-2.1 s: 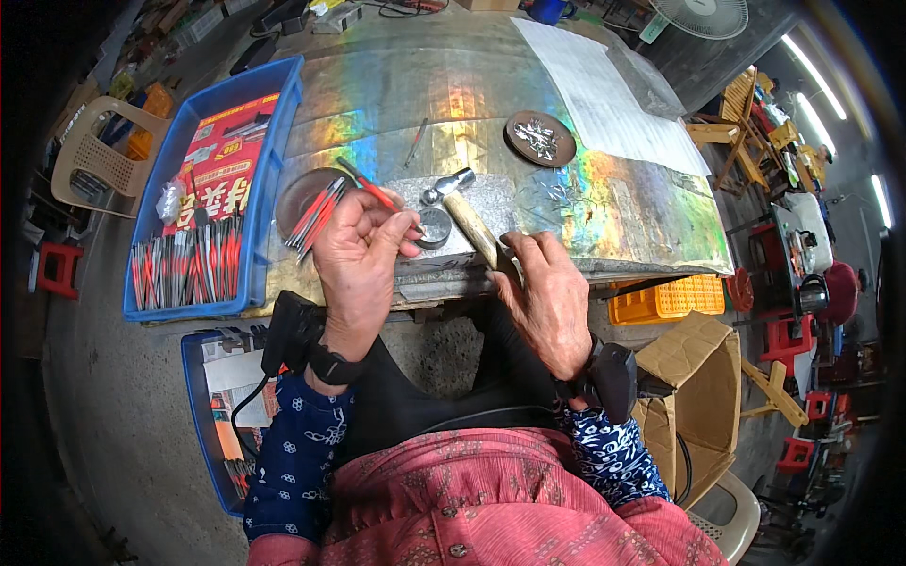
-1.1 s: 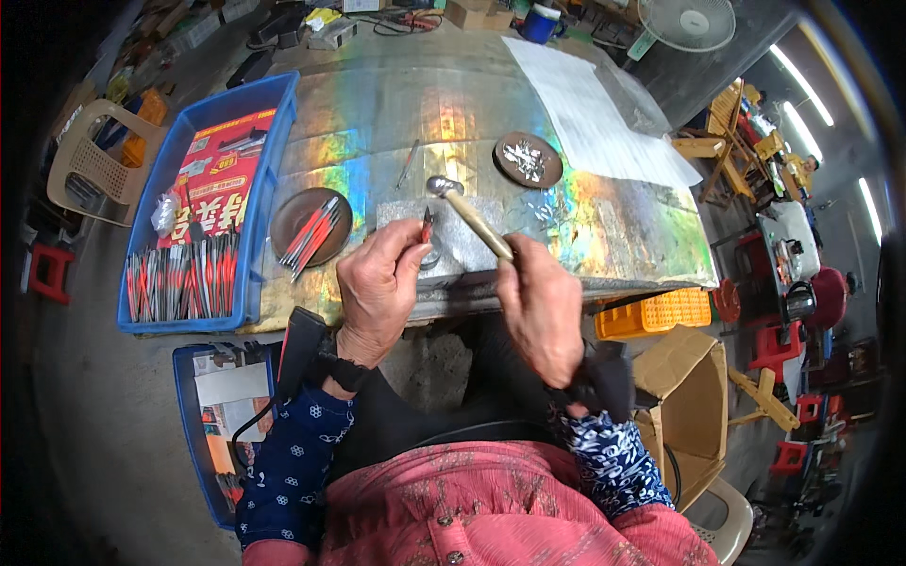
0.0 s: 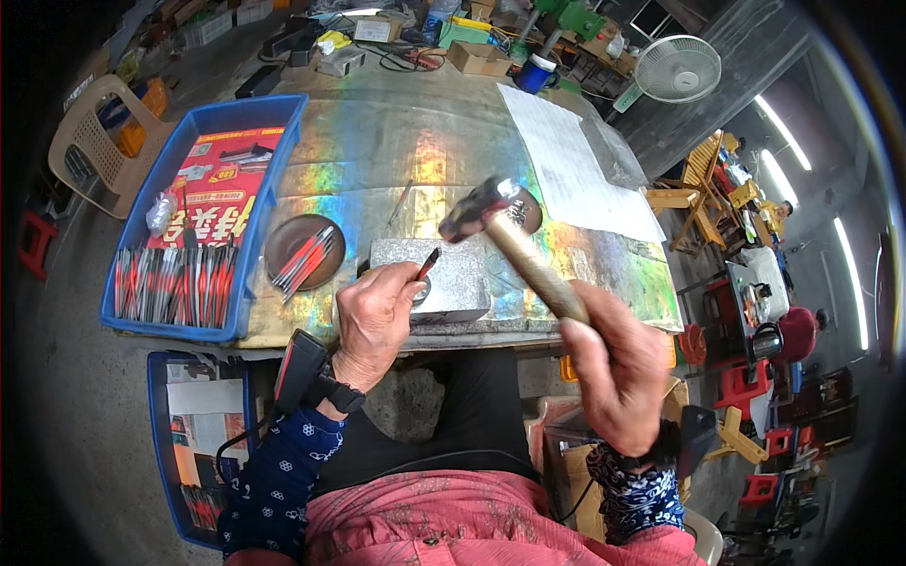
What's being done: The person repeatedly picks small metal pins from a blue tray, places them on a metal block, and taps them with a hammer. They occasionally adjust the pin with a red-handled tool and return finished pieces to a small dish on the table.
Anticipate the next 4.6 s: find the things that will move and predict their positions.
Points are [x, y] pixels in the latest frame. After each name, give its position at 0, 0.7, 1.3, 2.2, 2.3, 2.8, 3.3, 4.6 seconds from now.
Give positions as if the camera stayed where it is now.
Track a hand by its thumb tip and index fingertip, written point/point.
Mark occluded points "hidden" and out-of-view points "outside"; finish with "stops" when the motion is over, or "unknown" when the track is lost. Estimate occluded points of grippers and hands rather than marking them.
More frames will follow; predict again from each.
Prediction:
wooden-handled ball-peen hammer: [532, 266] [510, 274] [470, 280] [471, 290] stops
slim red and black tool: [425, 270] [396, 243] [302, 246] hidden hidden hidden hidden hidden
left hand: [417, 282]/[415, 268] [405, 265]/[404, 257] [298, 270]/[294, 259] [357, 455]/[357, 446] [356, 459]/[356, 456] [390, 486]/[390, 473] [467, 455]/[470, 447] [451, 446]/[446, 440]
right hand: [566, 331]/[572, 291] [536, 320]/[540, 295] [487, 319]/[496, 287] [510, 320]/[520, 293] [512, 326]/[519, 301] [516, 353]/[517, 341] [508, 364]/[511, 354] [479, 348]/[479, 333]

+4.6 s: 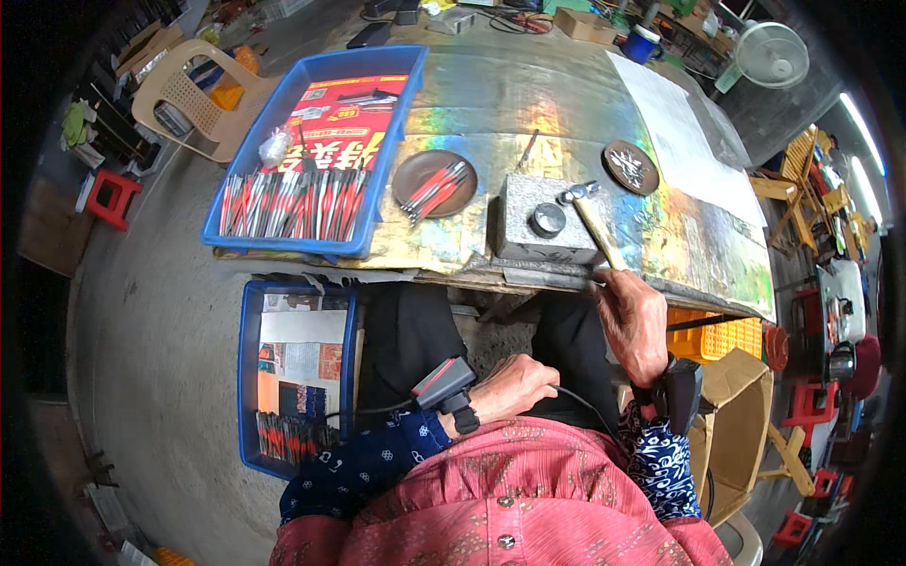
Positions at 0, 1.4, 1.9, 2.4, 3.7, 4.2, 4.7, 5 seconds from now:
slim red and black tool: hidden hidden hidden [254, 190] [508, 187] [499, 221] [501, 241] [503, 240]
left hand: [553, 395]/[548, 388] [275, 209]/[271, 209] [272, 212]/[266, 211] [258, 189]/[255, 177] [516, 205]/[513, 192] [517, 237]/[518, 228] [508, 250]/[510, 239] [514, 252]/[515, 239]
right hand: [601, 291]/[602, 276] [610, 279]/[614, 269] [645, 244]/[644, 237] [622, 238]/[623, 231] [634, 226]/[635, 217] [580, 290]/[576, 276] [561, 287]/[560, 276] [560, 289]/[560, 280]

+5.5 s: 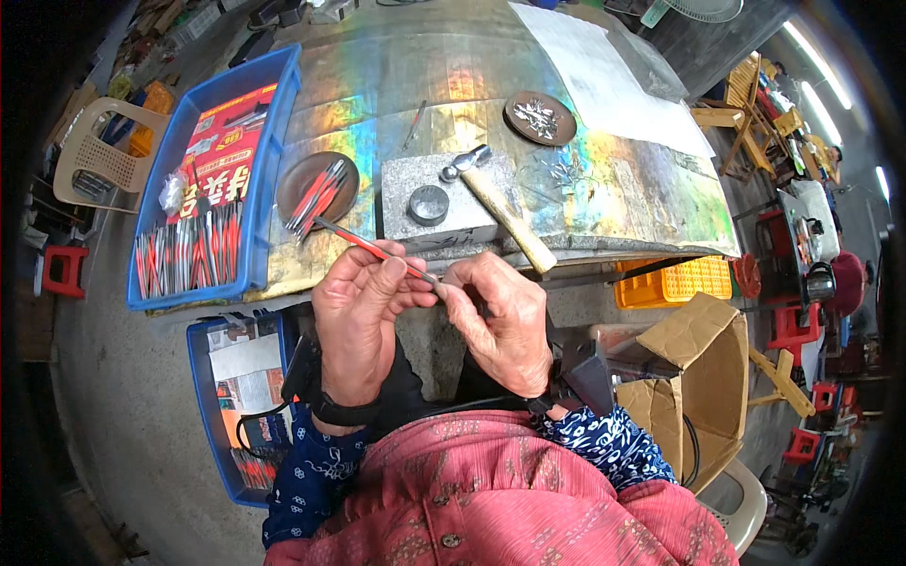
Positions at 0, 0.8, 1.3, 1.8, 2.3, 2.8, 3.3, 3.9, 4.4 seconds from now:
wooden-handled ball-peen hammer: [497, 207] [493, 200] [491, 200] [536, 180] [712, 139] [616, 113] [549, 160] [507, 196] [494, 199]
slim red and black tool: [378, 252] [381, 175] [398, 174] [432, 187] [440, 186] [440, 187] [439, 186] [290, 193] [318, 192]
small metal pin: [437, 283] [424, 212] [426, 210] hidden hidden hidden hidden hidden hidden
left hand: [392, 259]/[398, 247] [403, 185]/[400, 179] [418, 190]/[414, 184] [432, 197]/[426, 185] [438, 198]/[431, 186] [436, 199]/[430, 187] [433, 196]/[430, 183] [308, 204]/[311, 195] [312, 206]/[305, 198]
right hand: [443, 289]/[451, 281] [512, 240]/[521, 207] [513, 244]/[519, 207] [562, 236]/[575, 197] [667, 242]/[676, 168] [643, 207]/[647, 135] [579, 222]/[581, 179] [536, 240]/[534, 197] [511, 241]/[518, 201]

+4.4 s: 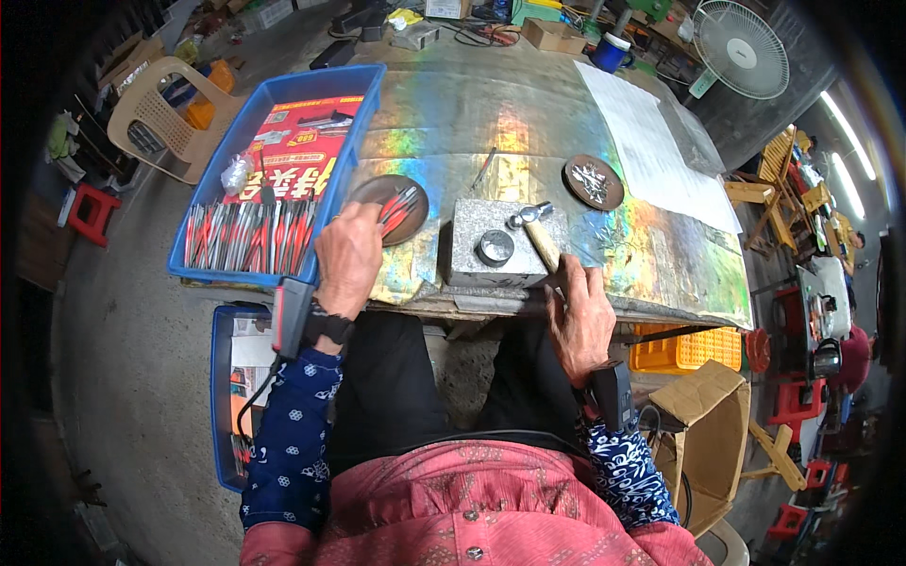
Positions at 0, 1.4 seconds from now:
left hand: [380, 222]/[374, 213] [268, 233]/[262, 226]
right hand: [554, 290]/[567, 255] [586, 275]/[595, 259]

